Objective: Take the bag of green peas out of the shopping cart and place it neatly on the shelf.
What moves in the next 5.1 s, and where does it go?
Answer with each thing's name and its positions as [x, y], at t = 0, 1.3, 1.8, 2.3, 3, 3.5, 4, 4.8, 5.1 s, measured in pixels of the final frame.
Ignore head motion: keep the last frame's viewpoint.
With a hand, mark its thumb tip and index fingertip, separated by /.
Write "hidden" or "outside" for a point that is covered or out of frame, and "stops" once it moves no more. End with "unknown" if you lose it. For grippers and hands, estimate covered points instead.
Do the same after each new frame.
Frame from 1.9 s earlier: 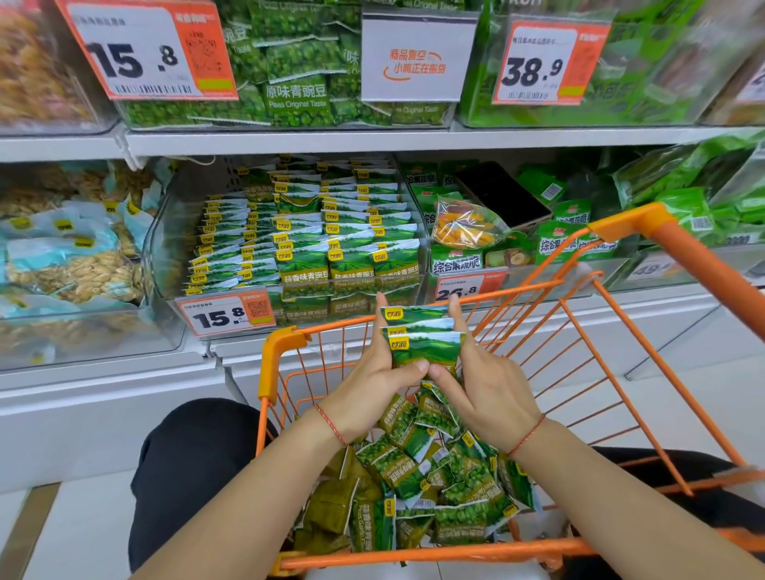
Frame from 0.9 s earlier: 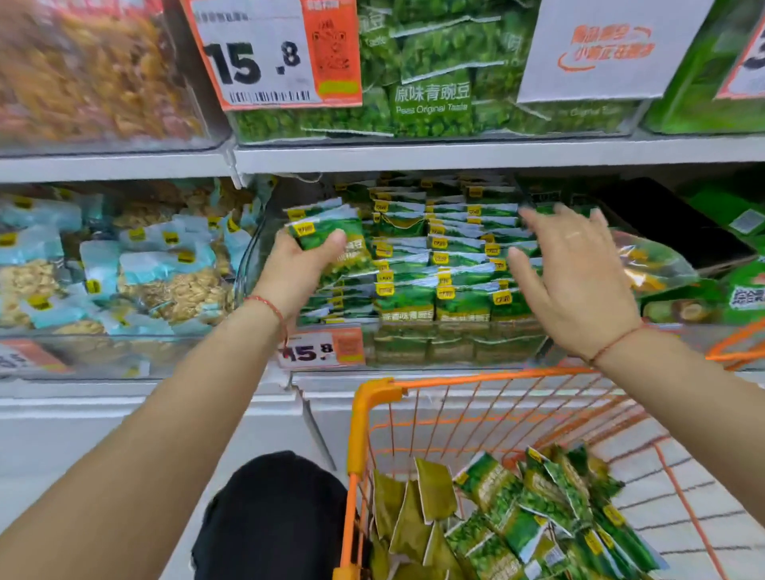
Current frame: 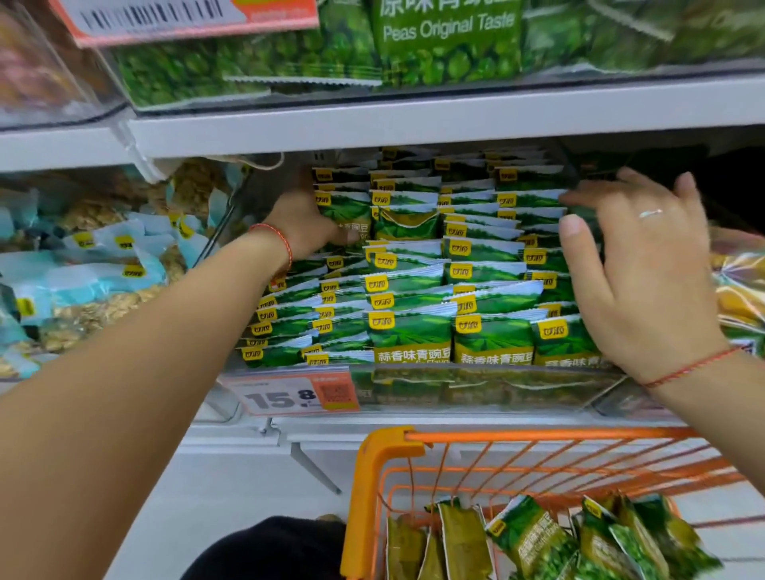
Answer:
stack of green pea packets: hidden hidden hidden hidden outside [671, 577] outside [695, 577] outside
left hand: [359, 228]/[331, 187] [336, 203]/[323, 151] [347, 230]/[323, 189] outside outside [585, 503]/[606, 530] [648, 528]/[645, 542] [695, 551]/[666, 541] [716, 572]/[672, 546]
right hand: [574, 212]/[571, 203] [570, 218]/[570, 216] [633, 218]/[586, 225] outside/[638, 577] outside [687, 564]/[697, 505] [719, 546]/[684, 533] [746, 578]/[681, 525] outside/[663, 531]

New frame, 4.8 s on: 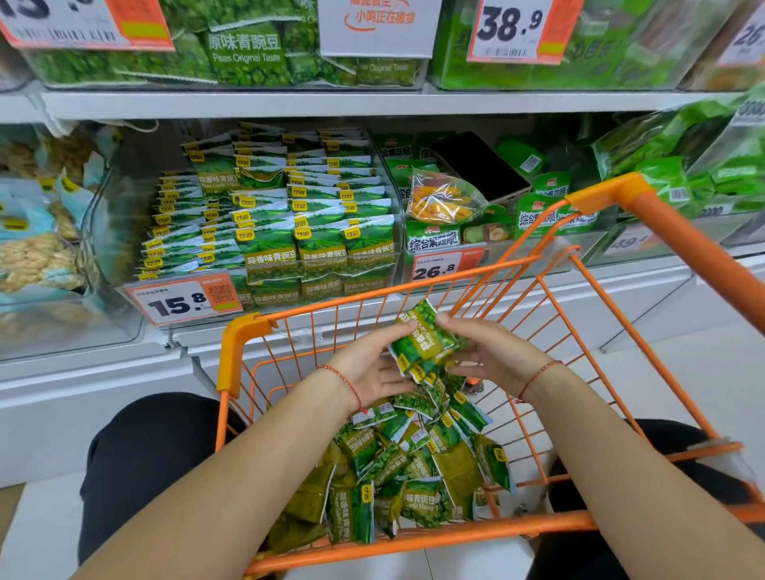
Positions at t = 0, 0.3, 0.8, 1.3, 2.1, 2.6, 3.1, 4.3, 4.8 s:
stack of green pea packets: [424, 343] [416, 357] [410, 366] [362, 310] [173, 180] [214, 180] [221, 183] [214, 190] [214, 190]
left hand: [421, 329]/[420, 338] [427, 332]/[422, 340] [409, 334]/[423, 348] [373, 269]/[341, 279] [202, 167]/[145, 174] [231, 183]/[182, 170] [211, 198]/[172, 150] [320, 476]/[337, 460] [355, 453]/[339, 459]
right hand: [428, 323]/[425, 328] [419, 361]/[427, 341] [407, 358]/[416, 346] [353, 303]/[366, 282] [340, 175]/[362, 168] [346, 157]/[359, 156] [345, 161]/[360, 164] [400, 487]/[378, 444] [389, 476]/[382, 444]

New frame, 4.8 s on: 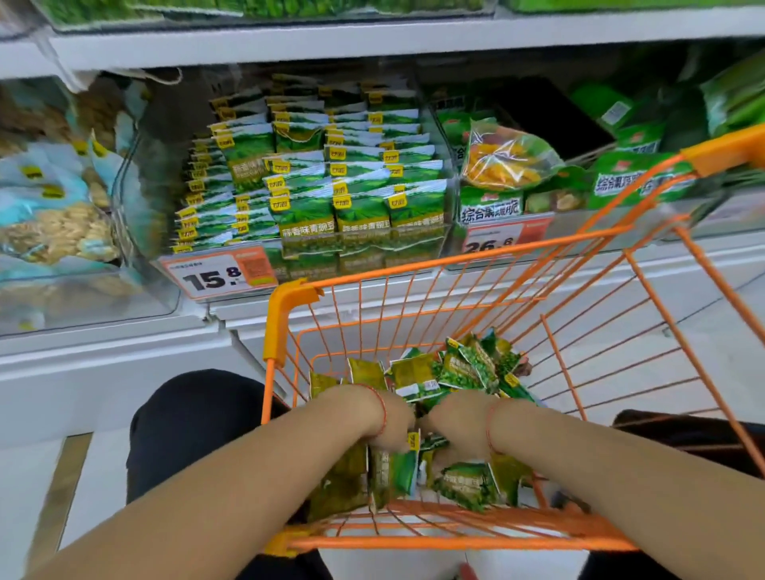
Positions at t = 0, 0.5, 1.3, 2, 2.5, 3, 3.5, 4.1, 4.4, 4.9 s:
stack of green pea packets: [424, 440] [456, 339] [473, 338] [458, 317] [466, 303] [467, 324] [479, 327] [472, 335] [470, 338] [452, 292]
left hand: [395, 439]/[379, 444] [427, 327]/[418, 330] [469, 327]/[460, 310] [440, 298]/[427, 292] [439, 283]/[377, 255] [454, 307]/[450, 294] [474, 337]/[465, 307] [464, 329]/[465, 315] [503, 356]/[476, 319] [465, 330]/[452, 268]
right hand: [430, 464]/[422, 428] [488, 320]/[486, 278] [515, 325]/[503, 280] [492, 297]/[508, 300] [488, 307]/[509, 309] [478, 309]/[509, 283] [501, 291]/[502, 283] [502, 291]/[487, 293] [499, 296]/[493, 281] [473, 273]/[478, 241]

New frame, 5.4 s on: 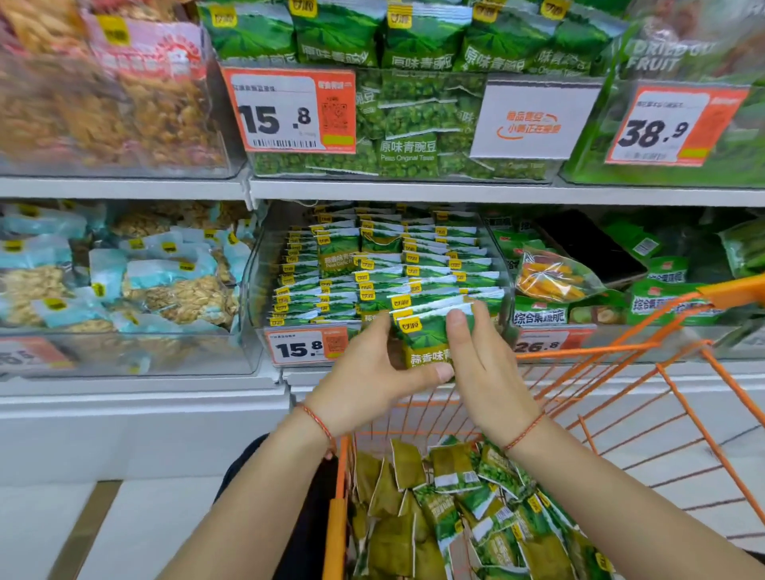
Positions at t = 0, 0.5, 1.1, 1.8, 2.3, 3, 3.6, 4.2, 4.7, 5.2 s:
stack of green pea packets: [433, 335] [315, 261] [338, 270] [337, 274] stops
stack of green pea packets: hidden hidden hidden hidden [519, 458] [514, 455] [519, 444] [515, 396] [504, 391] [509, 391]
left hand: [460, 365]/[430, 321] [329, 274]/[299, 252] [334, 273]/[330, 221] [373, 275]/[375, 238] [497, 468]/[475, 461] [499, 435]/[482, 440] [522, 459]/[524, 416] [525, 402]/[511, 372] [504, 386]/[501, 371] [506, 386]/[507, 375]
right hand: [455, 302]/[444, 297] [480, 242]/[478, 238] [461, 257]/[470, 249] [497, 297]/[483, 284] [541, 474]/[563, 478] [530, 515]/[527, 488] [502, 432]/[499, 418] [541, 399]/[552, 374] [529, 418]/[520, 374] [549, 381]/[527, 374]

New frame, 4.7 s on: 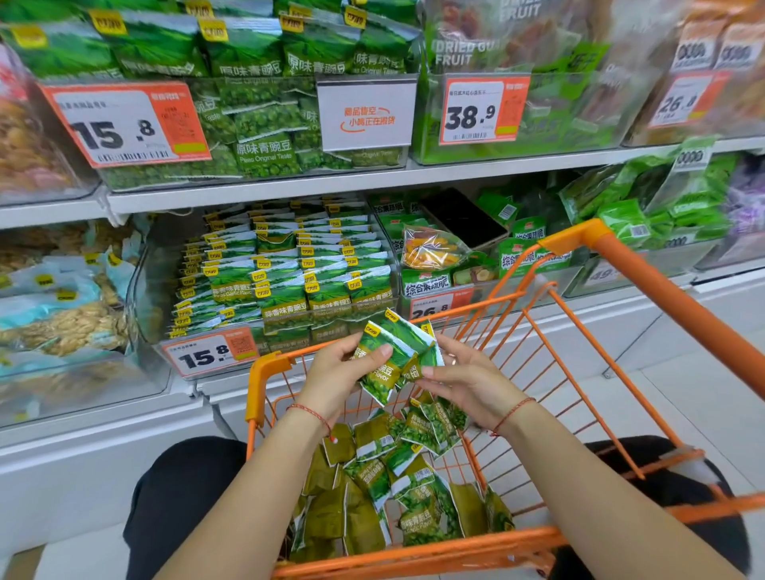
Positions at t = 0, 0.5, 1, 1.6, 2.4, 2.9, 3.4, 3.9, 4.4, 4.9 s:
stack of green pea packets: [397, 354] [399, 353] [403, 347] [401, 349] [368, 336] [213, 283] [236, 296] [242, 297] [237, 300] [232, 303]
left hand: [392, 349]/[393, 337] [395, 349]/[397, 340] [381, 346]/[381, 334] [399, 350]/[399, 319] [375, 334]/[353, 310] [235, 281]/[203, 269] [247, 299]/[192, 267] [232, 307]/[218, 258] [308, 289]/[305, 254] [388, 421]/[371, 413]
right hand: [419, 372]/[411, 337] [430, 337]/[413, 335] [432, 335]/[430, 325] [423, 346]/[407, 337] [371, 342]/[375, 320] [351, 263]/[354, 242] [362, 285]/[362, 251] [358, 299]/[361, 258] [409, 328]/[399, 323] [419, 425]/[435, 386]

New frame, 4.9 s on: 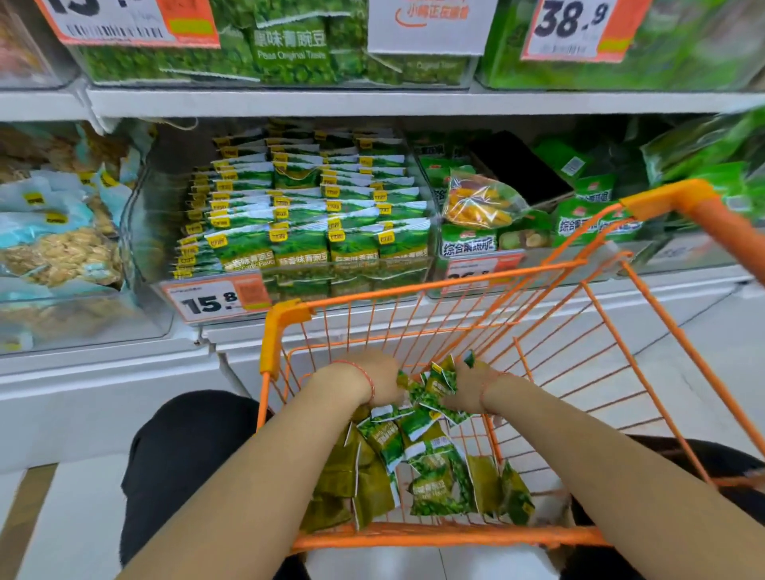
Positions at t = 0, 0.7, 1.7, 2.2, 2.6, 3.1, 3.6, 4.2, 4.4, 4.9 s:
green pea packet: [433, 383] [444, 349] [232, 237] [247, 245] [246, 247] [258, 244] [237, 253] stops
green pea packet: hidden hidden hidden hidden hidden hidden [462, 374] [436, 388] [435, 396] [478, 355]
left hand: [407, 392]/[388, 380] [444, 321]/[443, 323] [222, 241]/[228, 207] [241, 250]/[236, 219] [230, 260]/[214, 260] [261, 255]/[246, 257] [401, 364]/[388, 367] [428, 438]/[415, 366] [421, 429]/[411, 390] [427, 379]/[404, 389]
right hand: [437, 399]/[457, 358] [474, 345]/[437, 320] [462, 324]/[450, 283] [464, 323]/[451, 289] [463, 324]/[447, 293] [458, 326]/[441, 299] [453, 382]/[453, 356] [432, 412]/[440, 365] [431, 418]/[437, 370] [474, 352]/[484, 319]

